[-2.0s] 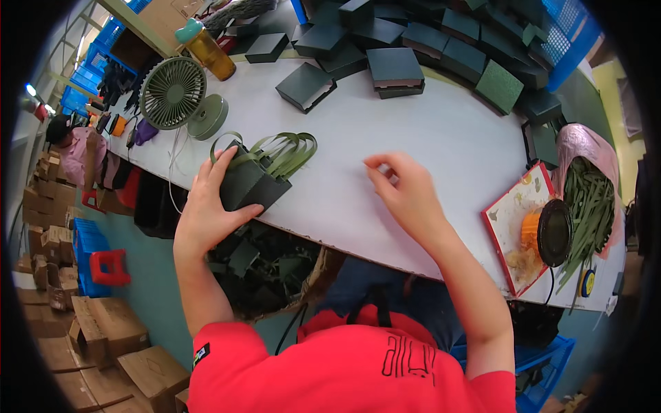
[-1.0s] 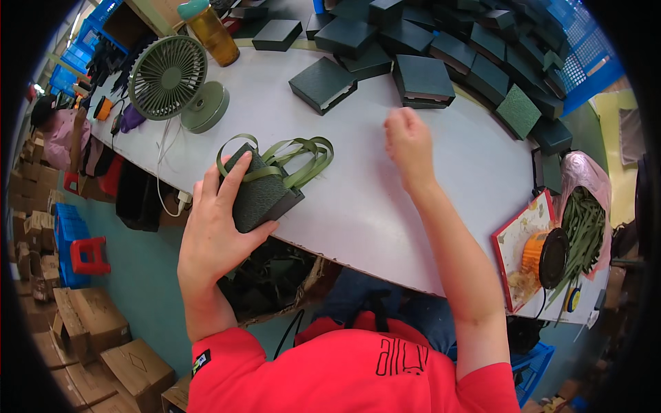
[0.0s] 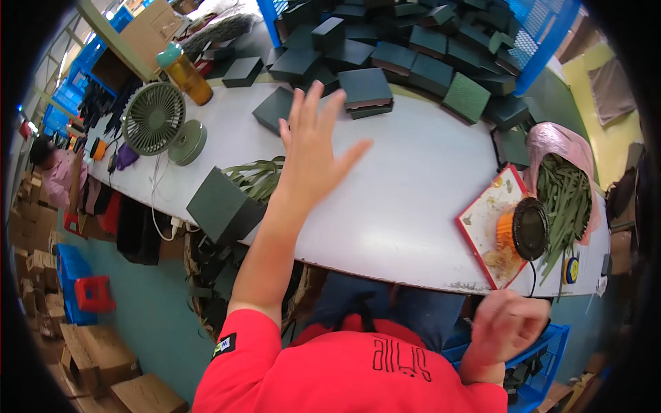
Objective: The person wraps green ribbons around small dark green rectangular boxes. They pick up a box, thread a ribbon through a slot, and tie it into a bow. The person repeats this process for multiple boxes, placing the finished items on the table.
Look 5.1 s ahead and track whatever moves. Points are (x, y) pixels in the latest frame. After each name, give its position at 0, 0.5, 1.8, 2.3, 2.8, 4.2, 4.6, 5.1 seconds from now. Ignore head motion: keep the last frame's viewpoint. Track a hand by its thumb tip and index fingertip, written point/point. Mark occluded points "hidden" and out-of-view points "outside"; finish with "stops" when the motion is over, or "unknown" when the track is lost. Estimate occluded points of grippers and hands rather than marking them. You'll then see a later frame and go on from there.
dark green textured box: (321, 81) (340, 82) (416, 201) stops
olive green ribbon strip: hidden hidden (569, 281) (569, 281) (569, 281) (493, 311) (469, 307) (487, 306)
left hand: (364, 147)/(341, 97) (378, 107)/(350, 97) (482, 311)/(504, 296) (462, 323)/(463, 319) (416, 317)/(435, 313) (461, 324)/(476, 310) (455, 314)/(453, 309) (453, 323)/(447, 316)
right hand: (505, 311)/(512, 312) (532, 315)/(533, 316) (543, 322)/(515, 282) (510, 338)/(516, 312) (566, 297)/(563, 302) (517, 312)/(498, 303) (573, 328)/(584, 328) (478, 310)/(485, 302)

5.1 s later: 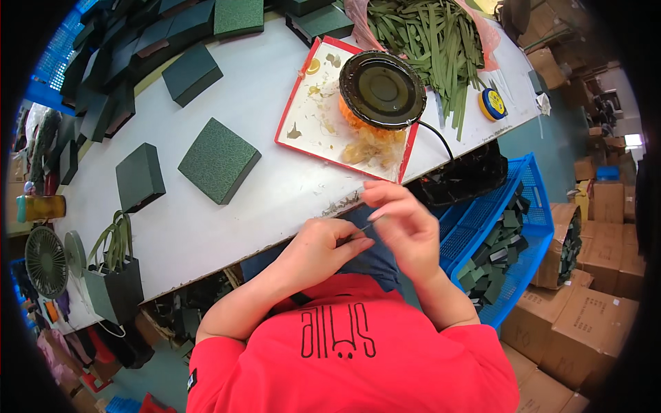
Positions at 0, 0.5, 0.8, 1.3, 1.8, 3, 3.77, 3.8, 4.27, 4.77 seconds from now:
dark green textured box: (219, 160) (219, 160) (219, 160) (225, 163) (248, 189) (252, 190) (277, 211) (279, 212) (298, 227) (285, 217)
olive green ribbon strip: (367, 227) (447, 194) (407, 228) (431, 176) (422, 193) (430, 165) (303, 245) (304, 245) (310, 240) (317, 235)
left hand: (366, 248)/(357, 243) (370, 250)/(376, 226) (385, 261)/(383, 253) (236, 200)/(195, 125) (256, 229)/(243, 156) (269, 225)/(245, 156) unknown
right hand: (373, 228)/(372, 216) (436, 198)/(437, 194) (417, 211)/(415, 203) (428, 178)/(421, 170) (427, 151)/(419, 154) (431, 138)/(425, 143) (316, 249)/(326, 254) (316, 249)/(326, 254) (313, 248)/(324, 258) (319, 215)/(314, 236)

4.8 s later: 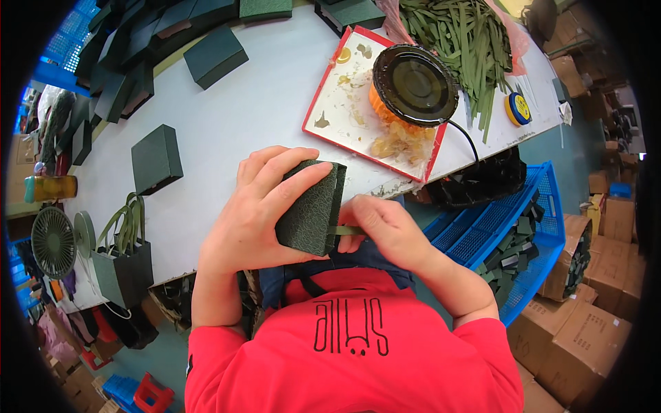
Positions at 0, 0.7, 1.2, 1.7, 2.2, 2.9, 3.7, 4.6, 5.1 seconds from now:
dark green textured box: (311, 208) (311, 193) (296, 191) (317, 217) (294, 213) (322, 223) (328, 223) (331, 232) (326, 226)
olive green ribbon strip: (347, 230) (359, 211) (343, 210) (374, 222) (383, 216) (396, 200) (373, 251) (356, 250) (361, 255)
left hand: (322, 243)/(330, 172) (316, 233)/(320, 157) (310, 234)/(301, 150) (317, 257)/(321, 179) (300, 257)/(292, 176) (322, 262)/(332, 191) (326, 261)/(339, 172) (320, 261)/(346, 192) (321, 261)/(339, 186)
right hand: (345, 208)/(336, 229) (406, 158)/(387, 155) (396, 237)/(387, 224) (418, 196)/(393, 183) (466, 169)/(453, 159) (434, 128)/(426, 140) (374, 208)/(377, 213) (357, 206)/(357, 220) (358, 203)/(354, 200)

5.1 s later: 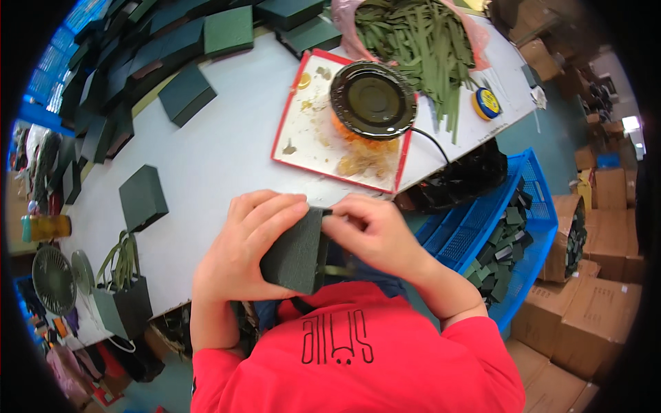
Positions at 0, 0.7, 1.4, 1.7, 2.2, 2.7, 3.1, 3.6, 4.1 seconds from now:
dark green textured box: (296, 249) (217, 216) (201, 207) (226, 215) (247, 219) (247, 220) (244, 220) (267, 227) (272, 228)
olive green ribbon strip: (339, 271) (251, 155) (234, 203) (227, 226) (250, 228) (250, 231) (243, 231) (261, 244) (267, 246)
olive green ribbon strip: hidden hidden hidden (439, 113) (411, 151) (403, 152) (406, 154) (346, 222) (399, 168)
left hand: (302, 280)/(305, 210) (224, 233)/(202, 183) (214, 229)/(200, 236) (242, 247)/(233, 200) (263, 253)/(257, 201) (263, 254)/(257, 201) (256, 253)/(239, 182) (287, 264)/(268, 178) (291, 268)/(275, 181)
right hand: (329, 223)/(326, 220) (457, 130)/(457, 123) (454, 121)/(452, 115) (449, 125)/(447, 119) (416, 149)/(408, 148) (409, 132)/(405, 144) (415, 133)/(415, 145) (355, 220)/(354, 225) (408, 143)/(404, 154)

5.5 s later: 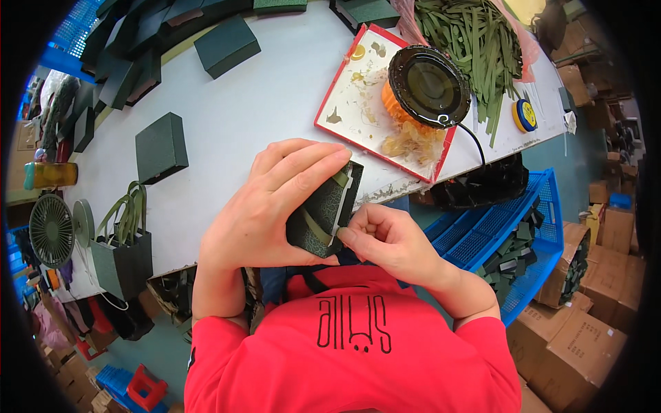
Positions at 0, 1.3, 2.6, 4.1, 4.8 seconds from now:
dark green textured box: (323, 209) (314, 197) (318, 189) hidden (322, 212)
olive green ribbon strip: (315, 227) (307, 217) (308, 215) hidden (313, 232)
olive green ribbon strip: (340, 232) (349, 217) (358, 211) (391, 190) (387, 192)
left hand: (333, 257)/(342, 157) (326, 236)/(329, 145) (341, 237)/(321, 132) unknown
right hand: (341, 236)/(351, 243) (378, 218)/(384, 206) (360, 249)/(356, 263) (449, 131)/(439, 142) (450, 147)/(445, 156)

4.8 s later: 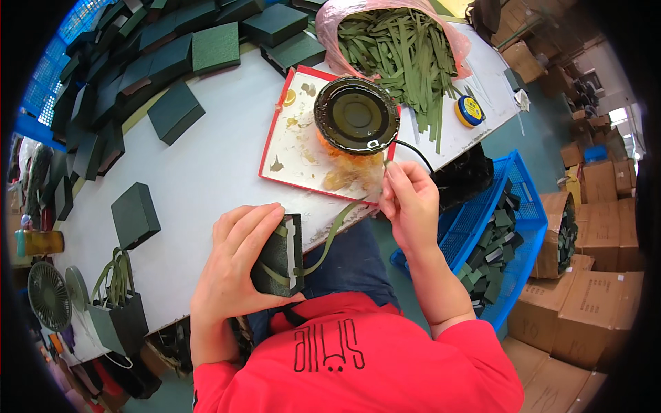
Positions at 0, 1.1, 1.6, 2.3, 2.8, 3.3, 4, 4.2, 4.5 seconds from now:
dark green textured box: (278, 255) (292, 265) (275, 258) (290, 267) (271, 263) (239, 258) (250, 263) (251, 265) (256, 272)
olive green ribbon strip: (274, 274) (292, 283) (271, 276) (287, 286) (266, 281) (232, 276) (245, 280) (245, 282) (249, 291)
olive green ribbon strip: (337, 224) (330, 271) (344, 265) (317, 280) (326, 251) (305, 249) (327, 255) (318, 256) (326, 269)
left hand: (296, 291)/(281, 213) (302, 299)/(308, 226) (291, 292)/(280, 213) (303, 303)/(300, 228) (289, 299)/(273, 217) (266, 297)/(229, 210) (277, 304)/(249, 217) (277, 308)/(251, 219) (281, 315)/(256, 223)
right hand: (387, 168)/(386, 178) (310, 239)/(322, 248) (388, 190)/(385, 181) (315, 238)/(317, 232) (537, 217)/(527, 221) (394, 205)/(395, 188) (408, 176)/(400, 171) (398, 197)/(385, 197) (320, 234)/(317, 208)

